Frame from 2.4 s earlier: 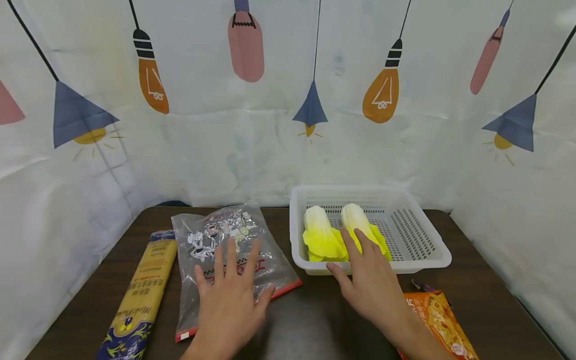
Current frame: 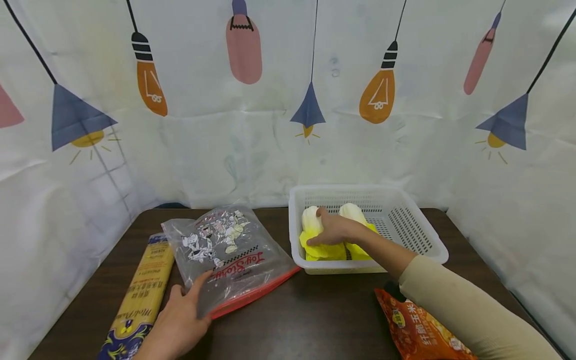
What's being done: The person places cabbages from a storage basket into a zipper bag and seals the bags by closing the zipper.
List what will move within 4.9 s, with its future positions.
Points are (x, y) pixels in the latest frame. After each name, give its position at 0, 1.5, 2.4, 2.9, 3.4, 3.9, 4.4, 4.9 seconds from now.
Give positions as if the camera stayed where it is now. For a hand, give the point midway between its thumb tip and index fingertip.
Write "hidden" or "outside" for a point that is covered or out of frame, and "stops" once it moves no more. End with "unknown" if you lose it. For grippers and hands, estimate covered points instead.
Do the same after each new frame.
clear zipper bag with red seal: (228, 259) (215, 242) (214, 230) (216, 222) (216, 220) (213, 220) (221, 223) (225, 224)
yellow and white napa cabbage: (320, 234) (323, 233) (325, 224) (318, 229) (307, 240) (295, 261) (285, 276) (275, 284)
left hand: (199, 300) (166, 267) (162, 230) (164, 222) (167, 223) (172, 223) (178, 219) (182, 217)
right hand: (303, 231) (311, 223) (319, 211) (316, 224) (307, 234) (291, 252) (282, 268) (272, 274)

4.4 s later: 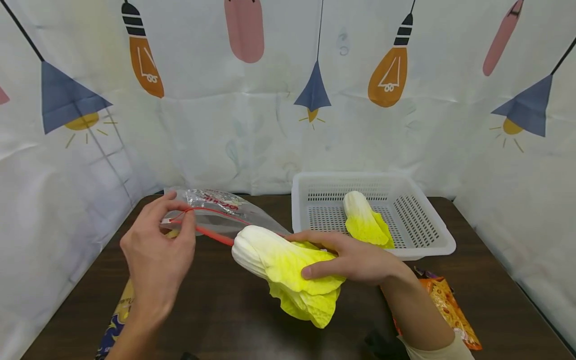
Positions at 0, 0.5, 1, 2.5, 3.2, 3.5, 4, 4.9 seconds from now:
yellow and white napa cabbage: (288, 271) (277, 279) (273, 254) (258, 244) (251, 241) (250, 235) (248, 225) (238, 217)
left hand: (176, 210) (180, 207) (184, 218) (196, 214) (204, 220) stops
right hand: (284, 261) (274, 267) (274, 246) (260, 246) (255, 243) (251, 239) (246, 232) (237, 227)

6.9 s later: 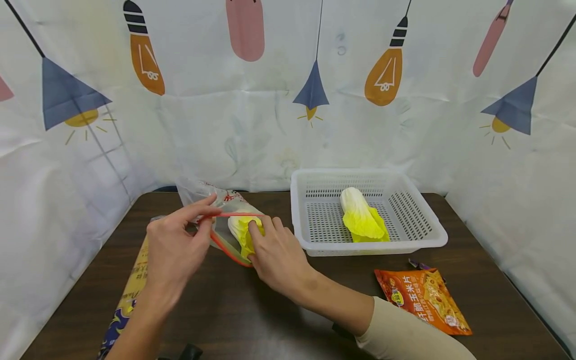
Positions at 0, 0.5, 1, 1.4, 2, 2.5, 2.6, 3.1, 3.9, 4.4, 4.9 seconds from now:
yellow and white napa cabbage: (245, 232) (246, 234) (246, 243) stops
right hand: (240, 244) (247, 246) (251, 256) (265, 253) (313, 219) (346, 202) (351, 202) (353, 207) stops

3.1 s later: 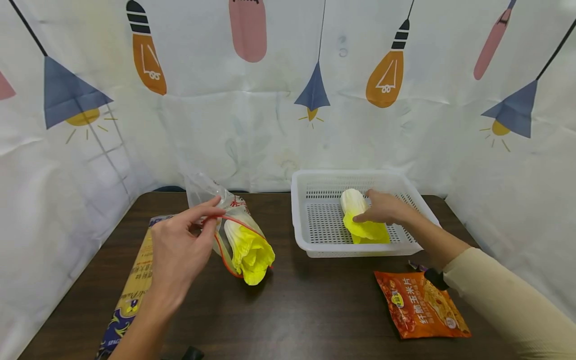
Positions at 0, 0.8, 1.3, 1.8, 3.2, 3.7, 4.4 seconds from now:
yellow and white napa cabbage: (362, 217) (360, 218) (360, 217) (359, 217) (362, 201) (355, 203) (325, 231)
right hand: (353, 209) (347, 211) (348, 212) (351, 211) (356, 189) (348, 189) (318, 217)

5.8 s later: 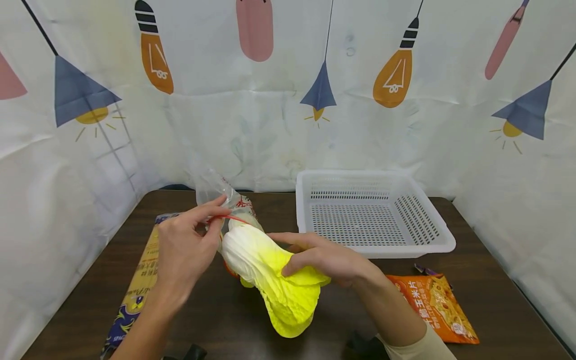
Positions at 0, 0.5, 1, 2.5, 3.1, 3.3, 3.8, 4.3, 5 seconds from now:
yellow and white napa cabbage: (275, 276) (266, 270) (260, 263) (259, 248) (256, 234) (255, 232) (255, 237) (258, 239) (257, 230)
left hand: (213, 211) (215, 211) (217, 212) (229, 216) (226, 216) (228, 216) (233, 219) (240, 220) (217, 222)
right hand: (263, 257) (259, 251) (249, 251) (255, 244) (252, 242) (257, 241) (257, 238) (255, 238) (256, 244)

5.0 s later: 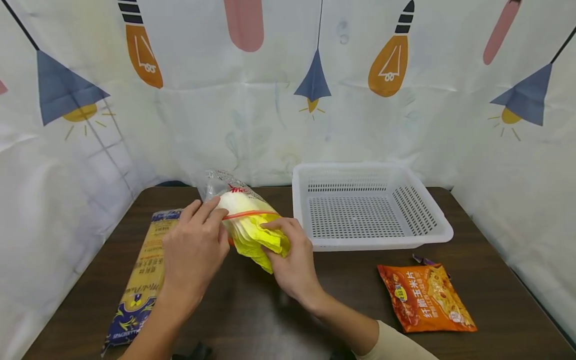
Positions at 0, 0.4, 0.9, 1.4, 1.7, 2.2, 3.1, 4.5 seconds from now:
clear zipper bag with red seal: (234, 204) (227, 208) (226, 206) (224, 207) (220, 206) (220, 206) (222, 221) (240, 213)
yellow and white napa cabbage: (252, 226) (247, 238) (243, 230) (238, 226) (237, 227) (238, 227) (230, 246) (216, 193)
left hand: (211, 219) (202, 238) (208, 236) (213, 239) (215, 239) (213, 232) (188, 217) (164, 183)
right hand: (252, 241) (247, 255) (242, 243) (233, 240) (242, 241) (247, 241) (258, 266) (287, 193)

